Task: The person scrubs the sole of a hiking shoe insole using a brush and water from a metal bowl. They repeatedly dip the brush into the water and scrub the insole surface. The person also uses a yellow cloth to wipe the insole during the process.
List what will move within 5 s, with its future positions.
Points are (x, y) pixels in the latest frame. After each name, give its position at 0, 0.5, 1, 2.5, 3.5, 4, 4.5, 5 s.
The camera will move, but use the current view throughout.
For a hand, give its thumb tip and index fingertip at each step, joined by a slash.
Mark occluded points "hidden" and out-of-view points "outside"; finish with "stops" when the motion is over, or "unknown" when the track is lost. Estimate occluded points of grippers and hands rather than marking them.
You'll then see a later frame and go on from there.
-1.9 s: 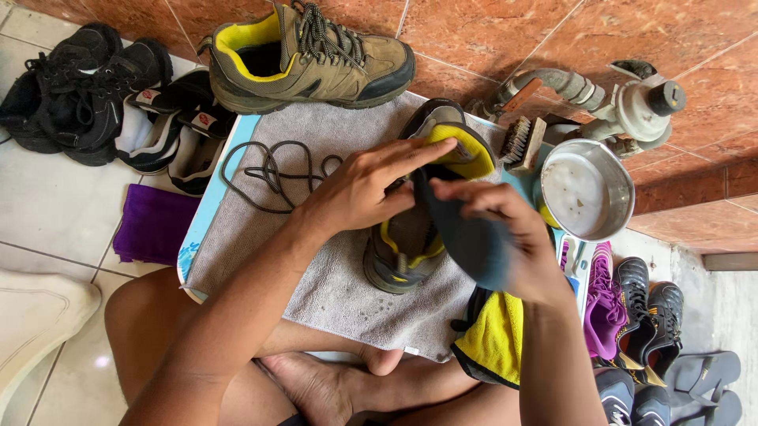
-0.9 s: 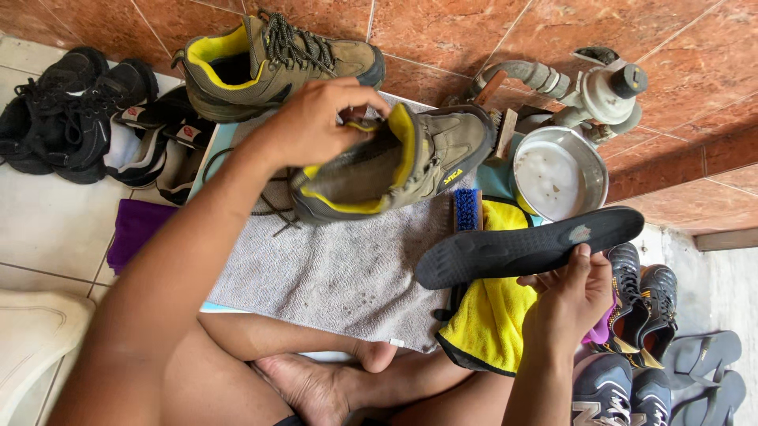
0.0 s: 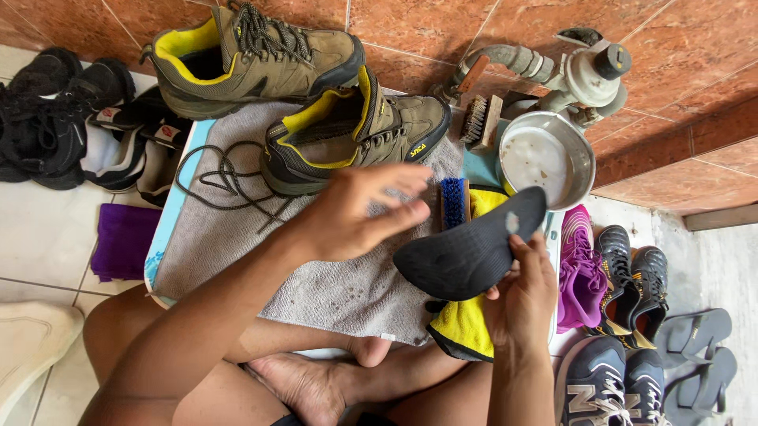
black insole: (471, 248) (473, 222) (421, 229) (418, 239) (402, 240) (408, 236) (392, 242) (411, 215)
wooden brush with blue bristles: (454, 204) (454, 204) (454, 226) (534, 158) (397, 229) (428, 174) (393, 187) (359, 240)
left hand: (421, 214)/(431, 175) (430, 174)/(473, 209) (401, 161)/(452, 175) (423, 182)/(456, 219) (428, 183)/(455, 213) (424, 183)/(451, 196) (423, 171)/(450, 186) (421, 182)/(447, 211)
right hand: (512, 238)/(520, 230) (537, 215)/(552, 201) (475, 228)/(483, 203) (544, 163)/(548, 158) (392, 266)/(392, 240) (428, 208)/(487, 162) (396, 226)/(451, 180) (370, 285)/(407, 201)

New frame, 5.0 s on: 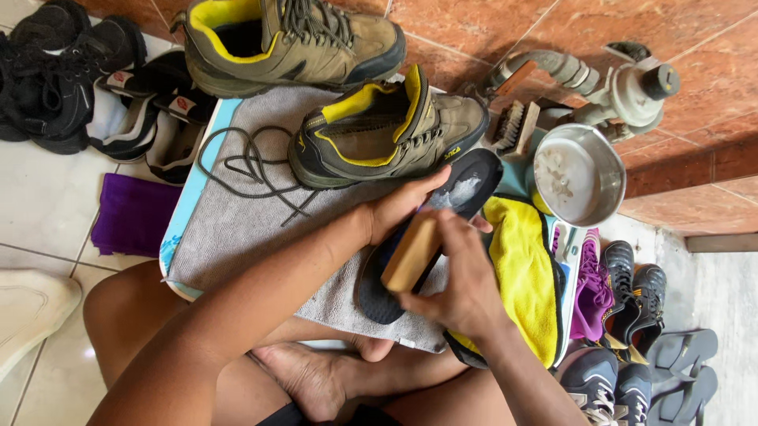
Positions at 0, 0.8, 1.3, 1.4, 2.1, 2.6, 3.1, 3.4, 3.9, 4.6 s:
black insole: (436, 219) (413, 250) (432, 237) (429, 239) (427, 240) (420, 241) (423, 240) (424, 242) (425, 239) (429, 238)
wooden brush with blue bristles: (409, 252) (440, 222) (506, 172) (493, 183) (519, 167) (472, 184) (525, 144) (538, 148) (514, 165) (520, 183)
left hand: (450, 186)/(473, 218) (452, 175)/(472, 216) (455, 176)/(476, 229) (452, 175)/(458, 236) (455, 171)/(475, 228) (455, 185)/(479, 223) (461, 167)/(487, 227) (455, 178)/(495, 235) (455, 178)/(479, 223) (456, 174)/(490, 210)
right hand: (391, 288)/(442, 208) (419, 268)/(477, 170) (467, 200)/(564, 131) (451, 211)/(546, 139) (474, 188)/(558, 137) (432, 226)/(502, 119) (485, 173)/(565, 94) (510, 166)/(583, 98) (466, 193)/(552, 120) (479, 202)/(565, 142)

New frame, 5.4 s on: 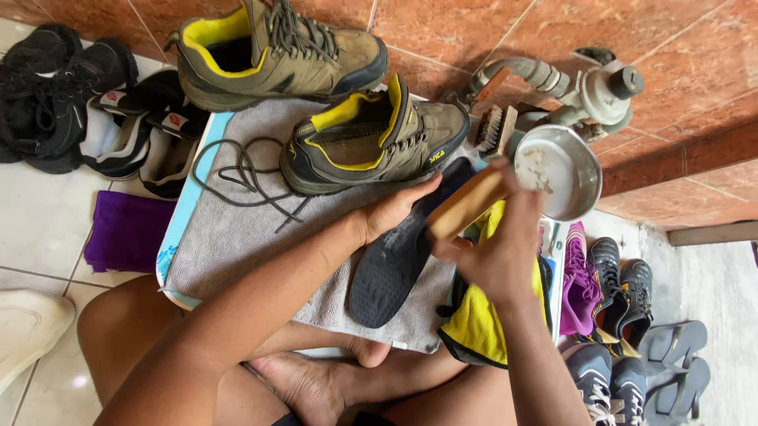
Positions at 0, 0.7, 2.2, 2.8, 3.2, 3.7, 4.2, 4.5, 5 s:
black insole: (412, 241) (411, 246) (435, 208) (452, 197) (452, 198) (424, 217) (458, 210) (459, 210) (451, 196)
wooden brush with blue bristles: (465, 201) (452, 213) (416, 344) (401, 230) (396, 243) (452, 199) (513, 217) (509, 212) (410, 234)
left hand: (440, 171)/(463, 176) (439, 174)/(451, 167) (419, 181)/(461, 203) (427, 183)/(437, 199) (420, 196)/(432, 210) (440, 185)/(452, 197) (458, 222)/(451, 151) (465, 201)/(477, 181) (438, 192)/(451, 208)
right hand: (439, 243)/(496, 165) (430, 245)/(478, 176) (416, 377)/(448, 315) (374, 263)/(427, 207) (370, 280)/(418, 229) (437, 223)/(487, 187) (549, 234)/(510, 197) (546, 238)/(523, 200) (382, 266)/(433, 206)

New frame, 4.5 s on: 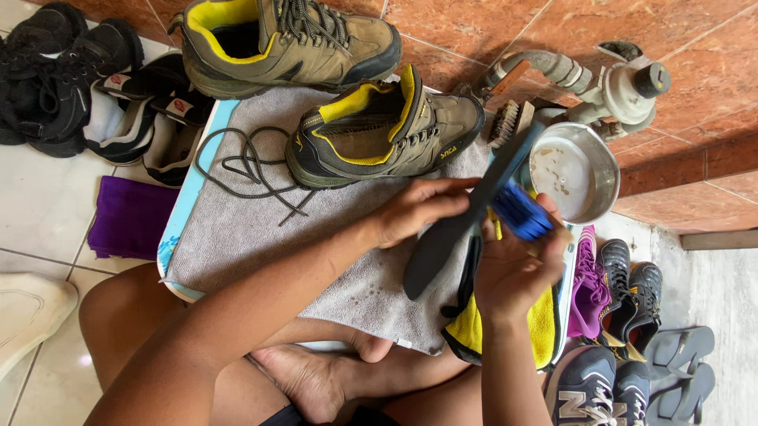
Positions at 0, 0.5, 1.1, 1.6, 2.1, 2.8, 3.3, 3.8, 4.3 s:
black insole: (470, 211) (463, 196) (458, 204) (437, 227) (443, 212) (449, 207) (442, 206) (451, 206) (453, 206)
wooden brush with blue bristles: (523, 214) (420, 234) (398, 251) (465, 209) (459, 215) (588, 180) (582, 183) (633, 187) (598, 191)
left hand: (478, 201)/(490, 181) (450, 191)/(462, 208) (444, 177)/(458, 207) (445, 173)/(457, 195) (458, 181)/(475, 205) (436, 175)/(485, 191) (426, 179)/(479, 196) (444, 181)/(486, 185) (443, 174)/(483, 209)
right hand: (561, 243)/(538, 202) (389, 266)/(444, 207) (371, 287)/(416, 234) (441, 239)/(502, 176) (424, 240)/(474, 176) (564, 180)/(608, 163) (558, 181)/(603, 170) (678, 189)/(656, 175) (622, 191)/(621, 168)

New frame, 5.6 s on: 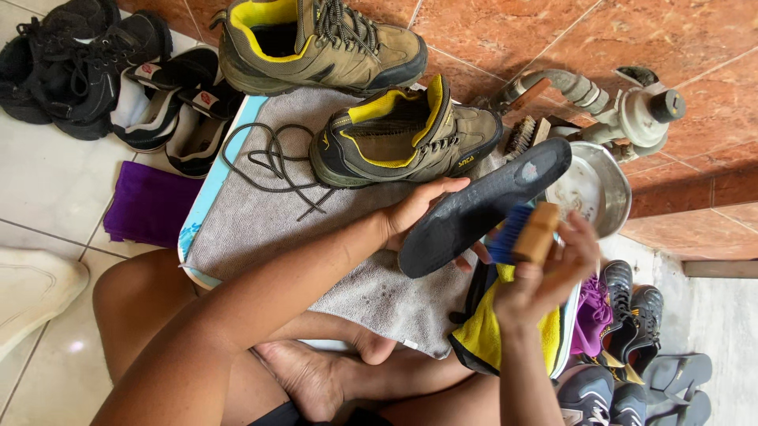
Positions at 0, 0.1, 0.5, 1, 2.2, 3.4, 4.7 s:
wooden brush with blue bristles: (525, 234) (497, 232) (431, 241) (450, 228) (443, 240) (543, 216) (486, 238)
left hand: (463, 180)/(502, 217) (462, 186)/(486, 207) (458, 187)/(468, 211) (472, 196)/(480, 216) (459, 204)/(474, 219) (471, 201)/(481, 207) (459, 190)/(479, 188)
right hand: (529, 267)/(564, 233) (481, 267)/(538, 230) (407, 272)/(468, 217) (414, 252)/(503, 213) (417, 265)/(479, 221) (507, 235)/(597, 196) (452, 255)/(523, 226)

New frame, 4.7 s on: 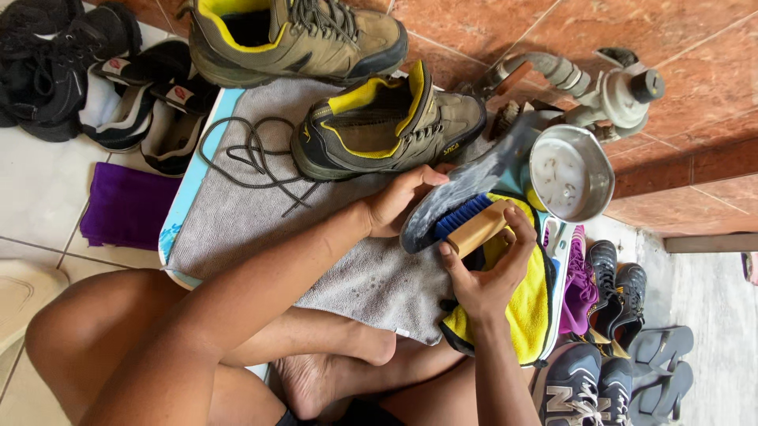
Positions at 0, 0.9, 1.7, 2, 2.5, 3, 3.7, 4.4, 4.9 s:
black insole: (471, 182) (484, 162) (486, 161) (453, 184) (433, 216) (412, 229) (408, 225) (425, 220) (419, 232)
wooden brush with blue bristles: (474, 225) (442, 218) (477, 216) (429, 231) (470, 201) (444, 210) (433, 219) (428, 226) (461, 212)
left hand: (445, 178)/(465, 175) (439, 178)/(453, 190) (443, 176)/(457, 186) (443, 164)/(471, 171) (462, 181)/(484, 202) (455, 173)/(467, 201) (466, 156)/(479, 195) (463, 179)/(477, 209) (465, 182)/(478, 204)
right hand: (440, 243)/(510, 211) (412, 243)/(484, 197) (441, 238)/(518, 197) (399, 262)/(469, 205) (435, 218)/(513, 183) (410, 236)/(480, 187) (395, 244)/(471, 194) (388, 251)/(457, 213) (426, 224)/(490, 195)

